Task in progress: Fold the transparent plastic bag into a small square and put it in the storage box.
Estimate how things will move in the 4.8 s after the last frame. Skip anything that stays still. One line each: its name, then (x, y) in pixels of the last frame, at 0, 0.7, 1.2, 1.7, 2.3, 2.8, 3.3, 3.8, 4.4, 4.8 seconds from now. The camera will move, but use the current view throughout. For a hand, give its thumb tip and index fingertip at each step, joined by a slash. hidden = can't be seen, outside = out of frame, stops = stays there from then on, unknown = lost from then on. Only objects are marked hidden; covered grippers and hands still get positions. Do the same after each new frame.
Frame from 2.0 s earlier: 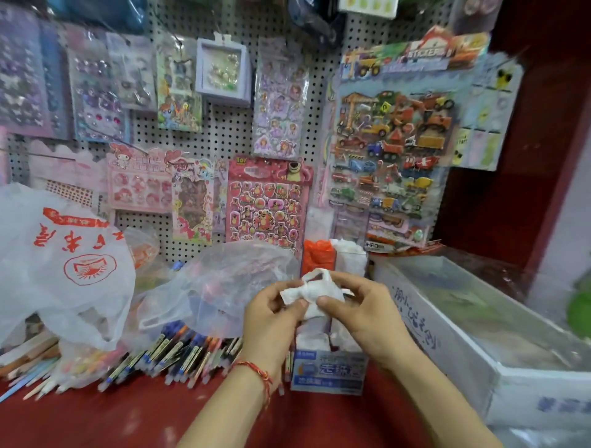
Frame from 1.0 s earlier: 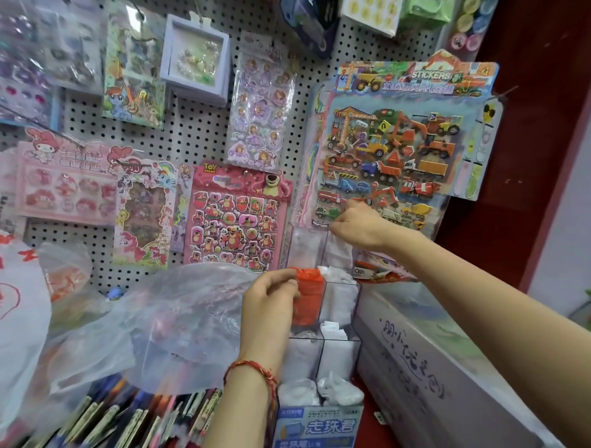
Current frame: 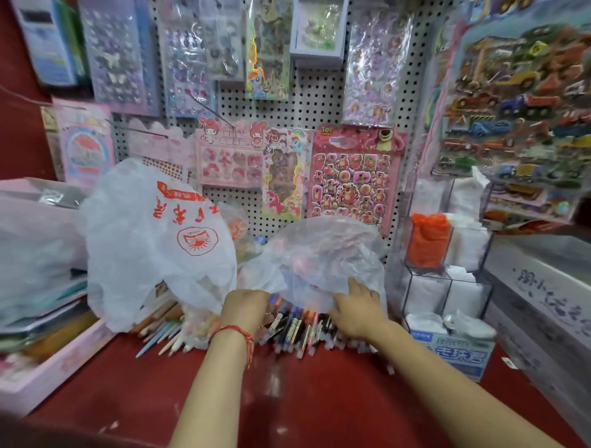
translucent plastic bag with red print: (319, 263) (337, 284) (296, 394) outside outside outside outside outside outside outside
left hand: (266, 298)/(267, 300) (287, 249)/(308, 279) (236, 275)/(254, 263) (189, 373)/(196, 341) (191, 321)/(204, 337) (31, 311)/(13, 306) (64, 350)/(60, 365) (389, 423)/(350, 416) (190, 314)/(200, 346) (177, 315)/(185, 344)
right hand: (331, 306)/(336, 298) (401, 318)/(380, 272) (398, 302)/(398, 311) (333, 352)/(320, 372) outside outside/(379, 433) (368, 393)/(403, 400) (327, 431)/(329, 366) (420, 387)/(357, 399) (362, 372)/(362, 416)

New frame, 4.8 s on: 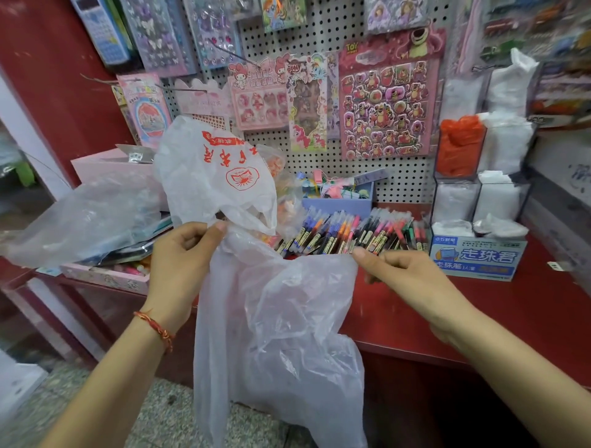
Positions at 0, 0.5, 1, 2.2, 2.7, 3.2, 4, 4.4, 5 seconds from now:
translucent plastic bag with red print: (286, 333) (318, 330) (320, 355) (263, 342) (259, 328) (243, 332) (246, 348) (241, 343) (317, 288)
left hand: (222, 219)/(228, 235) (212, 232)/(218, 240) (261, 235)/(258, 229) (230, 219)/(233, 234) (175, 211)/(187, 223) (144, 236)/(154, 244) (171, 233)/(177, 240) (156, 239)/(162, 247) (223, 245)/(221, 231)
right hand: (357, 250)/(364, 286) (379, 230)/(371, 238) (349, 246)/(347, 259) (350, 361)/(339, 365) (349, 367)/(347, 316) (414, 309)/(429, 304) (234, 285)/(235, 282) (352, 308)/(391, 291) (384, 166)/(394, 174)

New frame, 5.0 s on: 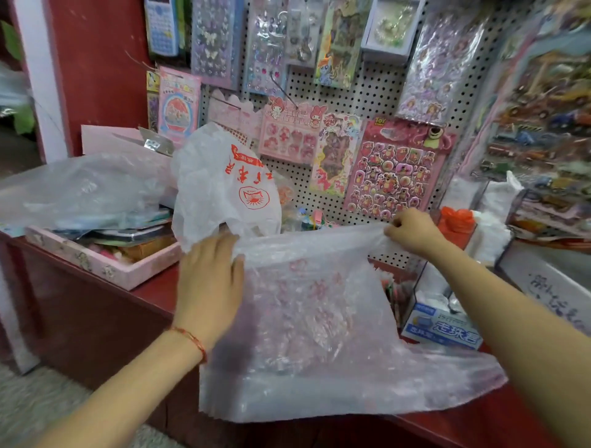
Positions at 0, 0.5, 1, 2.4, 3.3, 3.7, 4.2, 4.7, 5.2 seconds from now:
translucent plastic bag with red print: (309, 323) (305, 319) (304, 337) (277, 296) (277, 327) (278, 332) (280, 340) (306, 332) (295, 341)
left hand: (236, 258)/(235, 243) (289, 346)/(281, 299) (165, 374)/(227, 333) (179, 291)/(186, 297) (181, 292)/(164, 322) (203, 326)/(203, 327) (208, 316)/(208, 322) (189, 309)/(180, 332) (254, 311)/(253, 309)
right hand: (390, 228)/(399, 238) (286, 359)/(289, 324) (371, 388)/(353, 337) (383, 249)/(371, 256) (342, 341)/(355, 331) (244, 292)/(252, 262) (222, 312)/(234, 315) (233, 296)/(250, 303) (290, 297)/(287, 293)

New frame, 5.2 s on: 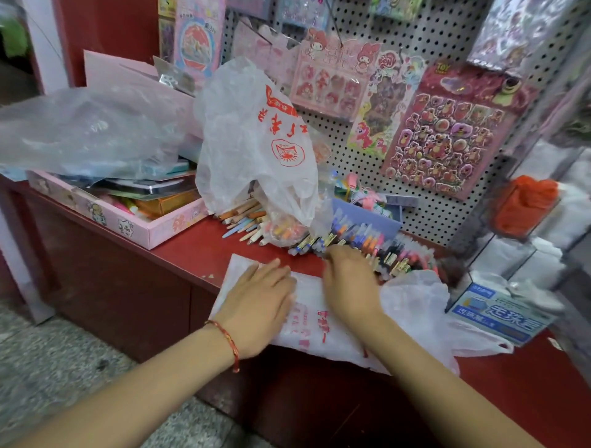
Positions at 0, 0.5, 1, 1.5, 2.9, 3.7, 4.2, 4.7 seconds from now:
translucent plastic bag with red print: (337, 319) (342, 326) (339, 319) (341, 305) (347, 300) (347, 305) (335, 277) (330, 305)
left hand: (298, 285)/(288, 281) (278, 303)/(272, 260) (231, 319)/(272, 287) (231, 297)/(250, 279) (262, 303)/(262, 253) (230, 350)/(236, 285) (290, 227)/(292, 226) (299, 197)/(325, 244)
right hand: (329, 270)/(325, 266) (382, 329)/(393, 297) (360, 390)/(355, 336) (400, 343)/(394, 345) (417, 324)/(411, 295) (412, 345)/(402, 301) (329, 294)/(344, 304) (319, 324)/(303, 316)

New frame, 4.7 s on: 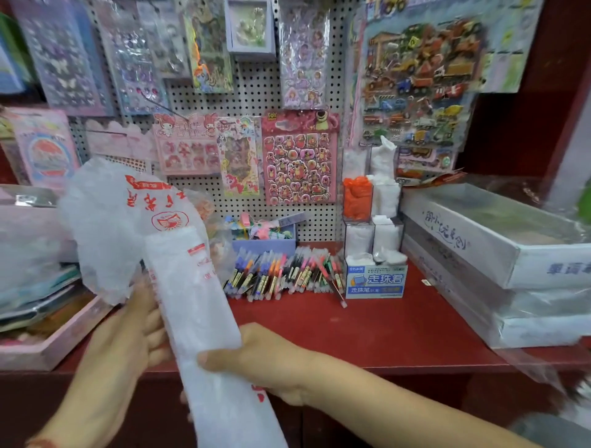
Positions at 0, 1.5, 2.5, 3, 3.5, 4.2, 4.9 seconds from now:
translucent plastic bag with red print: (208, 342) (221, 388) (213, 391) (224, 399) (207, 407) (226, 415) (211, 415)
left hand: (145, 274)/(182, 299) (211, 330)/(221, 318) (205, 323)/(214, 318) (204, 338)/(221, 340) (206, 337)/(217, 331) (191, 317)/(227, 338) (212, 338)/(217, 333)
right hand: (203, 361)/(199, 361) (224, 313)/(214, 310) (211, 330)/(207, 329) (237, 320)/(223, 322) (235, 302)/(225, 282) (245, 332)/(221, 327) (226, 350)/(225, 351)

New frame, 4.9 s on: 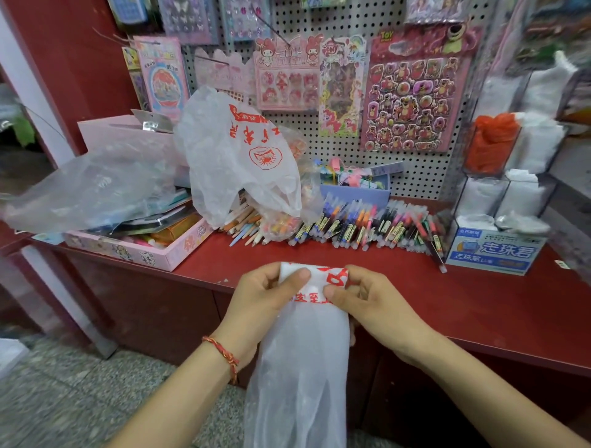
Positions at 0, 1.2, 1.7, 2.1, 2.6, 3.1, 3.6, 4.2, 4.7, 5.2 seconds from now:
translucent plastic bag with red print: (305, 342) (314, 318) (318, 320) (327, 325) (317, 297) (325, 300) (336, 310) (494, 197) (575, 132) (552, 21)
left hand: (311, 272)/(314, 269) (305, 290)/(312, 284) (335, 305)/(333, 283) (312, 304)/(321, 301) (300, 284)/(312, 286) (320, 306)/(329, 297) (327, 296)/(341, 296) (487, 193)/(485, 199) (474, 169)/(483, 149) (492, 65)/(488, 31)
right hand: (322, 287)/(319, 288) (337, 274)/(330, 301) (331, 286)/(316, 288) (326, 304)/(327, 298) (358, 277)/(347, 270) (342, 305)/(333, 288) (371, 320)/(341, 315) (514, 197)/(519, 180) outside outside

